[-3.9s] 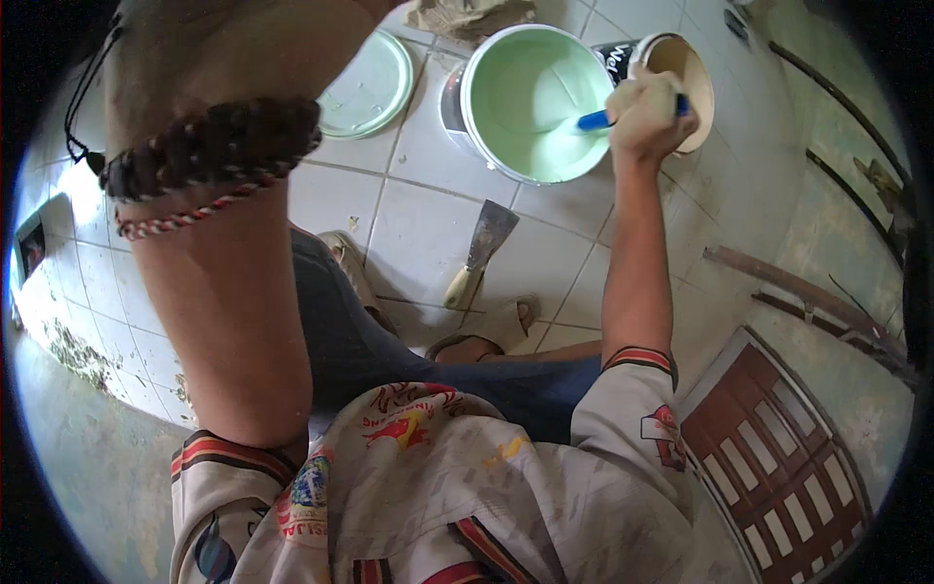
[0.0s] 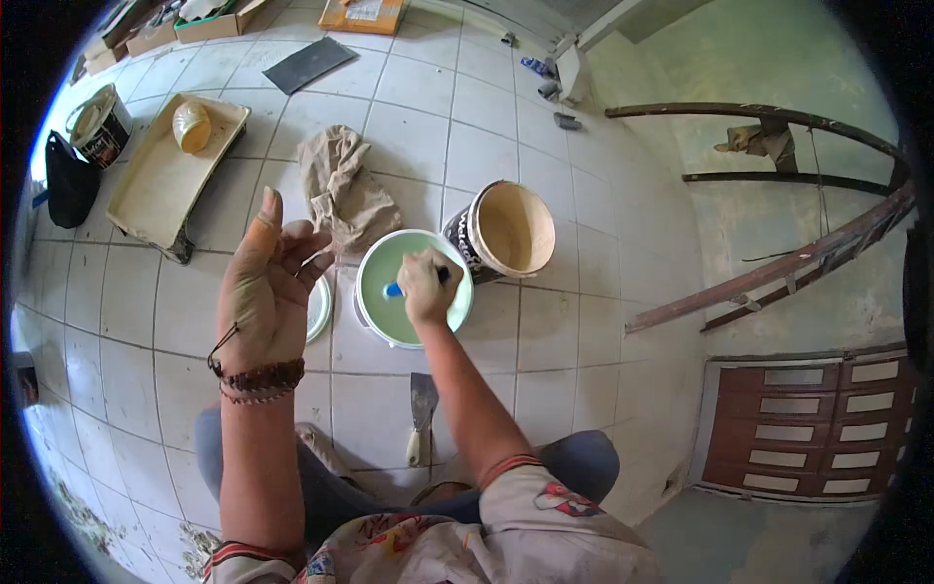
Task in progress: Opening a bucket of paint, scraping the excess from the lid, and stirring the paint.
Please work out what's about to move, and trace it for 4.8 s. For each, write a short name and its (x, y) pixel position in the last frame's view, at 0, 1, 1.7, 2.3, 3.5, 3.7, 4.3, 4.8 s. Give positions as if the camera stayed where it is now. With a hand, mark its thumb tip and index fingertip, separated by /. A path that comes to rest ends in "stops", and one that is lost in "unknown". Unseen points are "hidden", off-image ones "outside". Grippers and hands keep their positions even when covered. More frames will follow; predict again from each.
blue stirring stick: (397, 289) (449, 290) (429, 294) (437, 249) (444, 265) (468, 273) (428, 265) (428, 298)
left hand: (257, 200)/(278, 227) (229, 185)/(251, 194) (222, 165)/(253, 185) (198, 168)/(230, 181) (185, 170)/(220, 175) (177, 192)/(212, 192) (164, 232)/(203, 210) (159, 243)/(196, 220)
right hand: (437, 247)/(433, 265) (470, 239)/(471, 256) (456, 248)/(465, 271) (461, 197)/(463, 219) (483, 224)/(482, 247) (472, 229)/(476, 242) (459, 227)/(460, 239) (455, 246)/(457, 264)

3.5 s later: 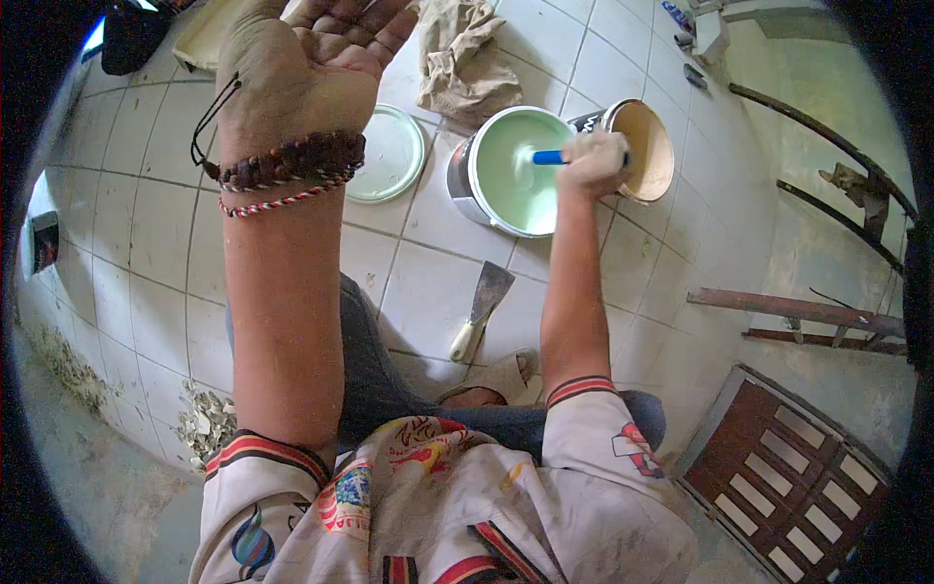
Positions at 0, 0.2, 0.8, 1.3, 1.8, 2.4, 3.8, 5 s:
blue stirring stick: (550, 156) (570, 175) (533, 153) (523, 187) (540, 188) (552, 141) (548, 186) (563, 187)
black bucket with tan interior: (633, 149) (633, 149) (633, 149) (633, 149) (633, 149) (633, 149) (633, 149) (593, 188)
left hand: outside outside (245, 23)/(310, 2) (235, 31)/(301, 5) (224, 33)/(290, 2) (248, 26)/outside outside (586, 268)/(565, 249)
right hand: (608, 128)/(601, 150) (590, 130)/(592, 144) (581, 122)/(580, 135) (574, 139)/(570, 158) (560, 143)/(555, 146) (594, 108)/(592, 127) (559, 164)/(561, 171) (626, 235)/(634, 228)

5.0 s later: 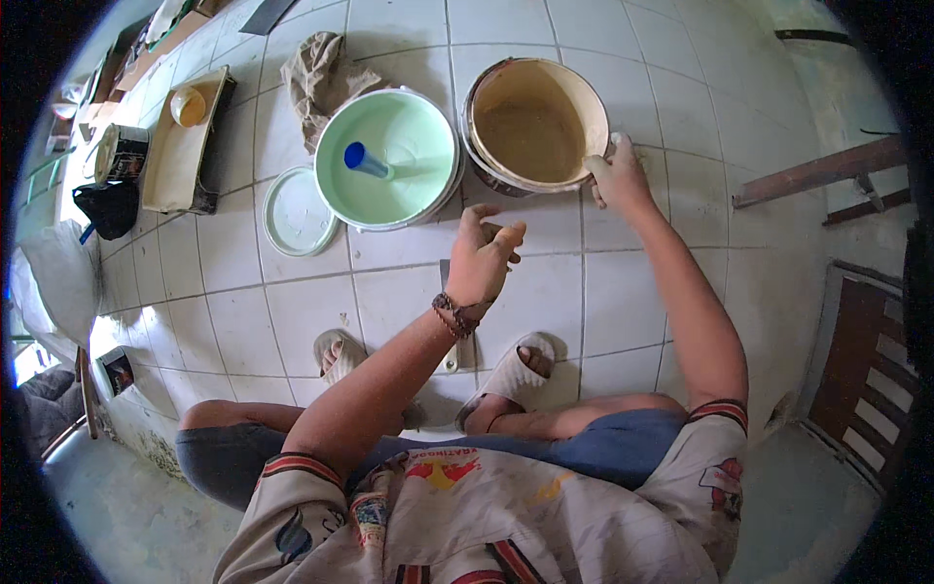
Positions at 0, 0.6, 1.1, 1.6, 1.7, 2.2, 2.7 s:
black bucket with tan interior: (534, 127) (550, 219) (546, 229) (556, 230) stops
left hand: (521, 224)/(500, 212) (515, 264)/(502, 241) (507, 277)/(498, 246) (516, 269)/(506, 241) (516, 268)/(507, 239) (519, 272)/(503, 244) (501, 284)/(487, 257)
right hand: (589, 159)/(602, 148) (602, 258)/(624, 234) (614, 242)/(633, 243) (562, 187)/(574, 193) (558, 188)/(573, 190) (563, 178)/(563, 179) (528, 179)/(520, 180)

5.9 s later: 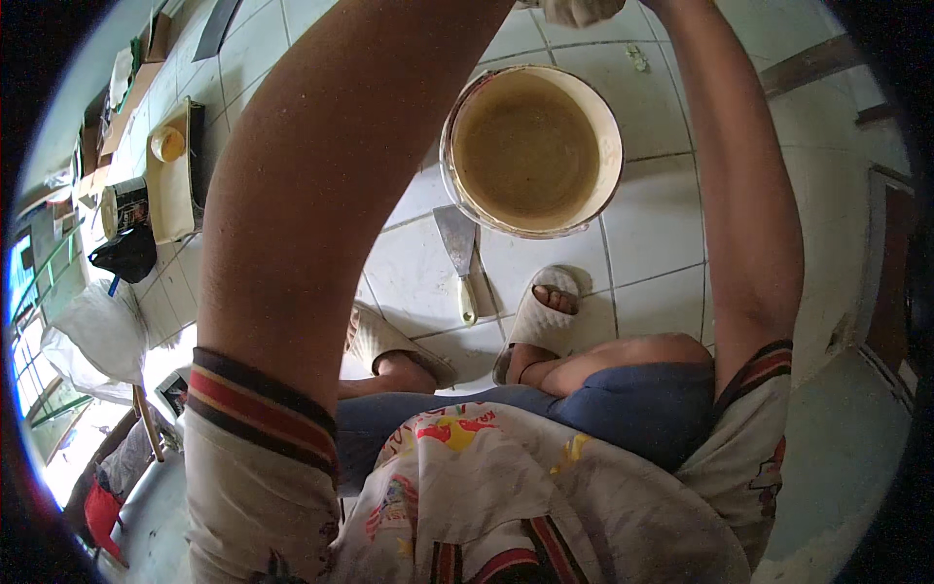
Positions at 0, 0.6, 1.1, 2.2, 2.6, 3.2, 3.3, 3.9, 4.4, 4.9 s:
blue stirring stick: (299, 141) (299, 141) (299, 141) (299, 141) (299, 141) (299, 141) (308, 139) (388, 110) (388, 108) (397, 103)
round white paint bucket lid: (294, 201) (294, 201) (294, 201) (294, 201) (294, 201) (294, 201) (298, 199) (273, 178) (164, 170) (280, 142)
crumpled beige rag: hidden (541, 34) outside stops

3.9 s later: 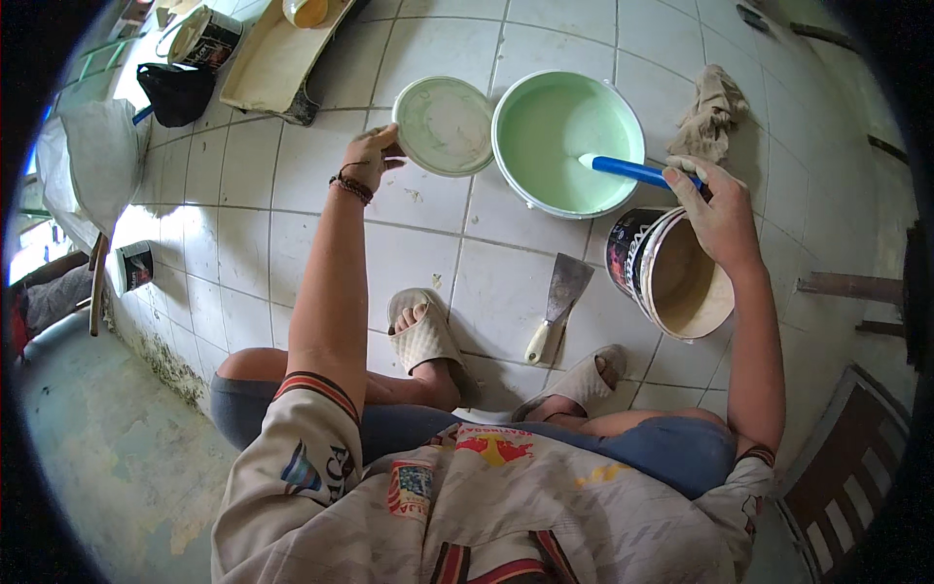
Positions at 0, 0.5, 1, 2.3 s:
blue stirring stick: (630, 171) (636, 172) (648, 176) (658, 171)
round white paint bucket lid: (445, 127) (479, 37) (565, 128) (587, 141)
left hand: (392, 123)/(403, 130) (508, 98)/(488, 86) (585, 194)/(584, 182) (614, 228)/(616, 213)
right hand: (674, 169)/(680, 164) (664, 180)/(675, 164) (677, 197)/(686, 190) (727, 196)/(732, 180)

